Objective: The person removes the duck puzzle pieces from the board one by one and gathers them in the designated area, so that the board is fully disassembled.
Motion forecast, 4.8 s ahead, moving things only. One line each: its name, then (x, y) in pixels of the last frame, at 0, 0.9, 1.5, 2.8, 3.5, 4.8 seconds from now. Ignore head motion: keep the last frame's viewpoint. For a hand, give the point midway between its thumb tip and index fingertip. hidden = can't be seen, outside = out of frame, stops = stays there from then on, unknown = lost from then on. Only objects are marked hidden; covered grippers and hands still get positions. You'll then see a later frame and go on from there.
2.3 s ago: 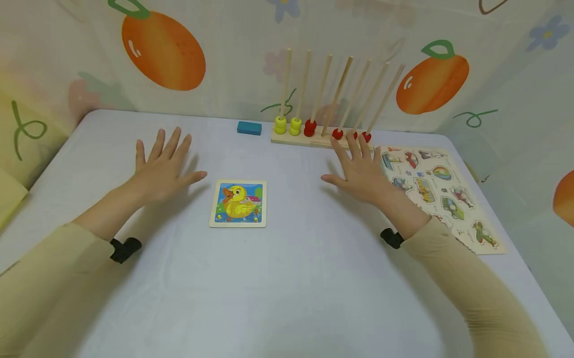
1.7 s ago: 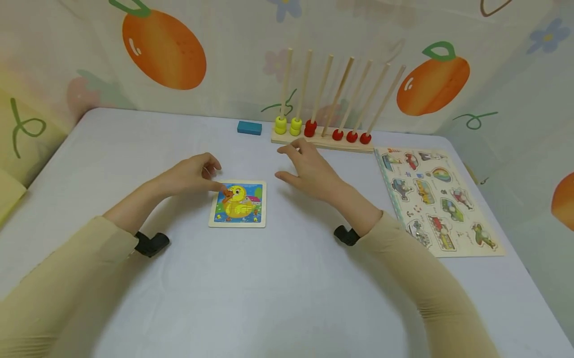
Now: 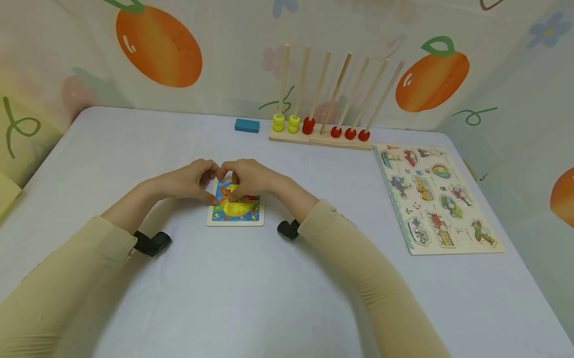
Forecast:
blue puzzle piece with orange duck beak: (223, 189) (223, 189) (222, 188) (223, 188) (223, 188) (265, 160)
right hand: (219, 190) (218, 191) (217, 190) (219, 189) (221, 182) (263, 155)

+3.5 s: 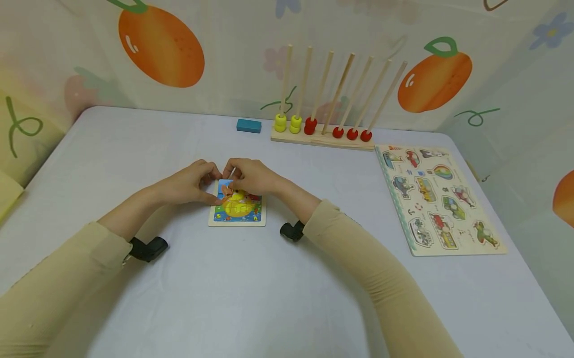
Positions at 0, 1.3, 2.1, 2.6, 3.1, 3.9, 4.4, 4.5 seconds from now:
blue puzzle piece with orange duck beak: (225, 188) (267, 160) (296, 163) (296, 167) stops
right hand: (223, 182) (265, 155) (292, 158) (292, 163) (293, 163) (293, 160) (285, 153) (280, 153)

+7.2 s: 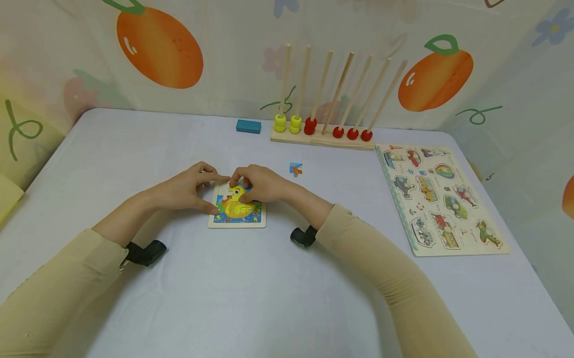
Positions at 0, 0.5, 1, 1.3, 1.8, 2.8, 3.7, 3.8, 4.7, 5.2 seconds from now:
puzzle piece with yellow duck head: (238, 190) (238, 190) (239, 190) (238, 189) (238, 189) (237, 188) (237, 186) (238, 186) (276, 164) (303, 159)
left hand: (220, 195) (221, 196) (220, 195) (220, 196) (221, 196) (234, 191) (233, 193) (233, 192) (232, 192) (228, 194)
right hand: (231, 193) (231, 193) (230, 193) (230, 193) (233, 189) (235, 185) (239, 184) (240, 183) (275, 161) (301, 155)

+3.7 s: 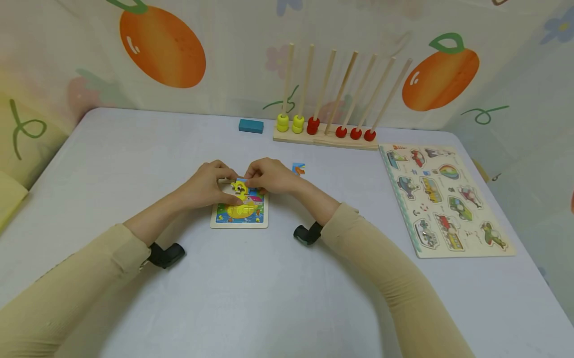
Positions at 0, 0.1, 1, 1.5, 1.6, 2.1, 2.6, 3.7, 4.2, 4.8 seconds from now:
puzzle piece with yellow duck head: (239, 186) (240, 186) (278, 164) (306, 159) (309, 160) (317, 165) stops
right hand: (241, 184) (242, 183) (277, 160) (303, 155) (307, 155) (315, 161) (315, 164) (315, 166) (315, 166) (306, 157)

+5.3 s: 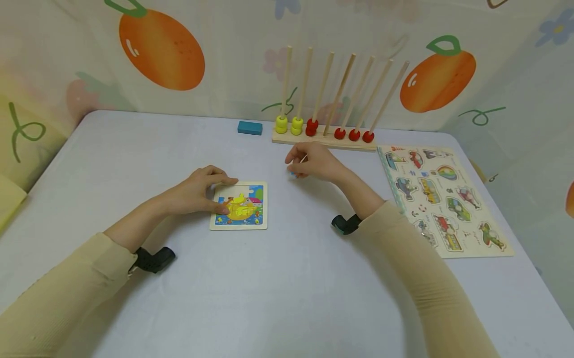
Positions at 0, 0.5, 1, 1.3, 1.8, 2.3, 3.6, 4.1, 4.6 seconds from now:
right hand: (283, 167) (263, 180) (249, 191) (246, 197) (247, 198) (247, 198) (245, 194) (245, 190) (246, 180)

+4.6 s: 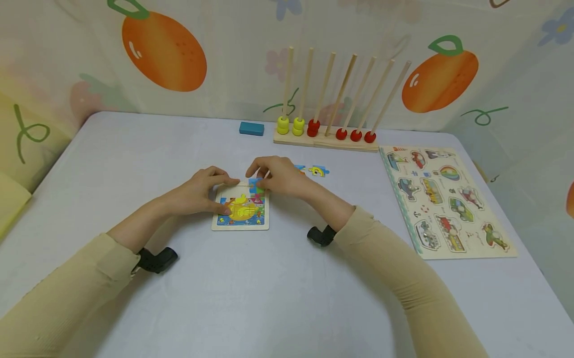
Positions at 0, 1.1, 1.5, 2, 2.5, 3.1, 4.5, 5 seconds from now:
blue puzzle piece with green patch: (257, 186) (320, 153) (339, 156) (341, 165) (339, 171) stops
right hand: (247, 181) (312, 148) (332, 152) (334, 160) (331, 166) (333, 169) (316, 157) (283, 171)

